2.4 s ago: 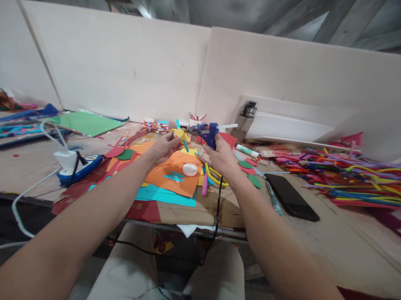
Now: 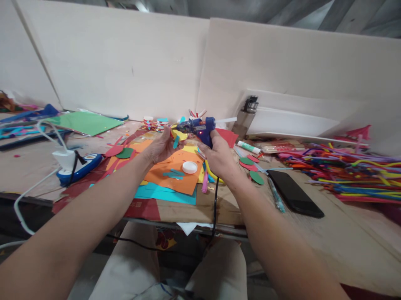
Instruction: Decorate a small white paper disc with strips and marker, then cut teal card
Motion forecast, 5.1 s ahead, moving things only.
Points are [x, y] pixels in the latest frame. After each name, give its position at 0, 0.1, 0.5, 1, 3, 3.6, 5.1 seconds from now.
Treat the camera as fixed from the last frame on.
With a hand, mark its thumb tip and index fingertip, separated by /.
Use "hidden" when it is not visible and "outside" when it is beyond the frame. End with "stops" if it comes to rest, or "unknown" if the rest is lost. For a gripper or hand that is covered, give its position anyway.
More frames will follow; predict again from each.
blue hot glue gun: [204, 128] [205, 128] [208, 127] [203, 129] [225, 156] stops
yellow disc with teal strips: [178, 136] [179, 135] [180, 133] [176, 131] [179, 133] [186, 140] [193, 147]
small white disc: [190, 167] [190, 167] [190, 167] [190, 167] [188, 161] [192, 139] [193, 143]
left hand: [167, 121]/[182, 130] [168, 121]/[183, 130] [172, 125]/[184, 132] [167, 119]/[180, 127] [175, 125]/[178, 131] [186, 145]/[189, 130] [195, 147]/[194, 144]
right hand: [199, 141]/[198, 132] [199, 141]/[199, 130] [203, 140]/[202, 133] [198, 143]/[196, 134] [189, 163]/[191, 163] [190, 145]/[196, 133] [196, 146]/[196, 145]

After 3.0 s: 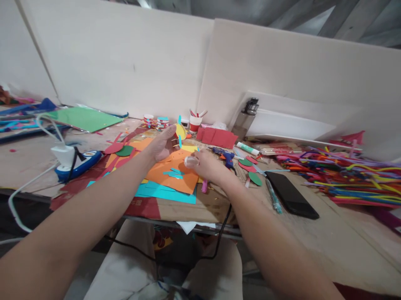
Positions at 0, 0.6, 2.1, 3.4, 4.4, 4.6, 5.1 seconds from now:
yellow disc with teal strips: [180, 132] [188, 139] [195, 146] [179, 142] [178, 138] [183, 144] hidden
small white disc: [189, 161] [195, 139] [195, 143] [180, 136] [175, 134] [180, 139] [184, 156]
left hand: [177, 124]/[180, 130] [188, 144]/[191, 129] [197, 147]/[195, 144] [180, 137]/[183, 138] [180, 132]/[179, 133] [185, 139]/[184, 139] [187, 157]/[188, 155]
right hand: [189, 162]/[192, 163] [192, 145]/[198, 132] [197, 145]/[197, 145] [199, 172]/[197, 179] [213, 148]/[209, 149] [215, 151]/[211, 152] [210, 153]/[206, 155]

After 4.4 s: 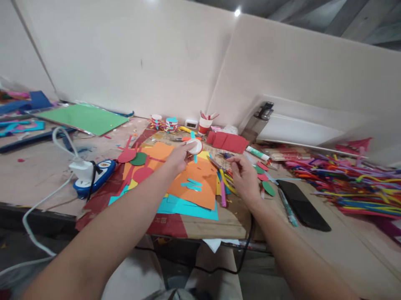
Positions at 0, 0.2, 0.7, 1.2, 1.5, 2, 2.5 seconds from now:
small white disc: [195, 147] [199, 152] [202, 168] hidden hidden hidden hidden
left hand: [197, 143]/[196, 142] [202, 149]/[200, 148] [203, 167]/[203, 164] [214, 158]/[213, 164] [226, 167]/[224, 169] [223, 166]/[223, 169] [223, 164]/[222, 169]
right hand: [233, 162]/[228, 162] [233, 163]/[229, 164] [229, 166]/[224, 167] [224, 165]/[226, 170] [222, 164]/[222, 164] [222, 164]/[222, 161] [222, 163]/[219, 161]

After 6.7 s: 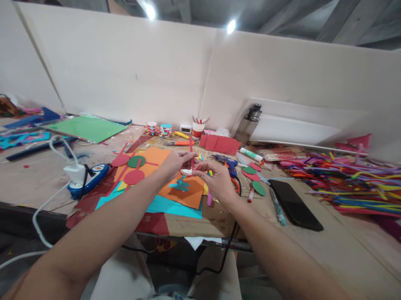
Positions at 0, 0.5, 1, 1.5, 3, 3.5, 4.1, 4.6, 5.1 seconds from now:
red paper strip: [192, 155] [203, 166] [207, 161] [209, 159] [206, 163] [206, 162] [198, 157] [192, 159] [191, 160]
left hand: [197, 153]/[197, 158] [202, 173]/[204, 179] [209, 167]/[207, 174] [209, 166]/[204, 174] [210, 168]/[207, 176] [209, 168]/[206, 174] [194, 150]/[191, 153] [190, 146]/[190, 149] [188, 146]/[189, 147]
right hand: [192, 171]/[197, 174] [200, 163]/[207, 166] [204, 160]/[213, 155] [206, 158]/[209, 161] [209, 157]/[209, 163] [210, 156]/[210, 160] [203, 162]/[204, 166] [195, 170]/[197, 174] [194, 171]/[195, 175]

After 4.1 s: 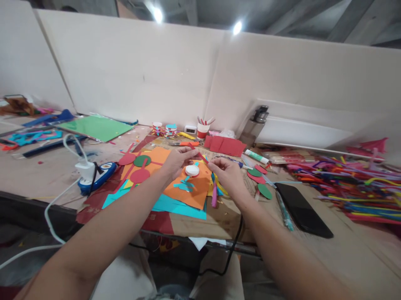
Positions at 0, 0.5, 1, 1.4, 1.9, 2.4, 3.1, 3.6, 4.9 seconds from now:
red paper strip: [203, 157] [197, 160] [196, 161] [193, 159] [191, 158] [192, 159] [193, 160] [193, 160] [190, 160]
scissors with yellow and red handles: [219, 185] [221, 184] [222, 184] [223, 183] [226, 166] [223, 173] [224, 178] [225, 179] [223, 191]
left hand: [200, 151]/[197, 153] [196, 146]/[196, 149] [193, 146]/[195, 147] [195, 146]/[194, 149] [193, 146]/[191, 148] [193, 148]/[192, 150] [195, 150]/[193, 154] [196, 153]/[193, 155] [190, 146]/[190, 147]
right hand: [208, 163]/[209, 167] [200, 170]/[202, 175] [199, 171]/[200, 176] [222, 175]/[225, 177] [220, 170]/[222, 160] [216, 172]/[213, 174] [215, 177]/[210, 182] [215, 177]/[211, 183] [219, 172]/[217, 166]

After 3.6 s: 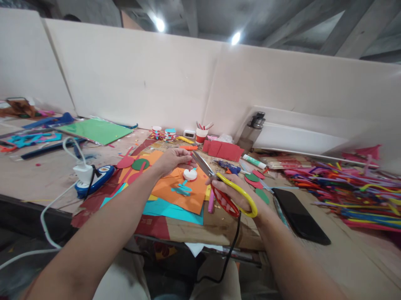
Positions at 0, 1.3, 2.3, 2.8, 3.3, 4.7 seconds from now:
red paper strip: [190, 164] [188, 165] [193, 162] [199, 160] [201, 162] [203, 164]
scissors with yellow and red handles: [222, 183] [220, 196] stops
left hand: [194, 157]/[191, 159] [188, 150]/[188, 151] [197, 156]/[194, 159] [201, 161]/[198, 163] [204, 162]/[202, 166] [205, 166]/[203, 166]
right hand: [212, 181]/[209, 188] [217, 176]/[214, 171] [192, 167]/[193, 166] [196, 167]/[203, 160] [197, 168]/[203, 159] [197, 170]/[202, 160]

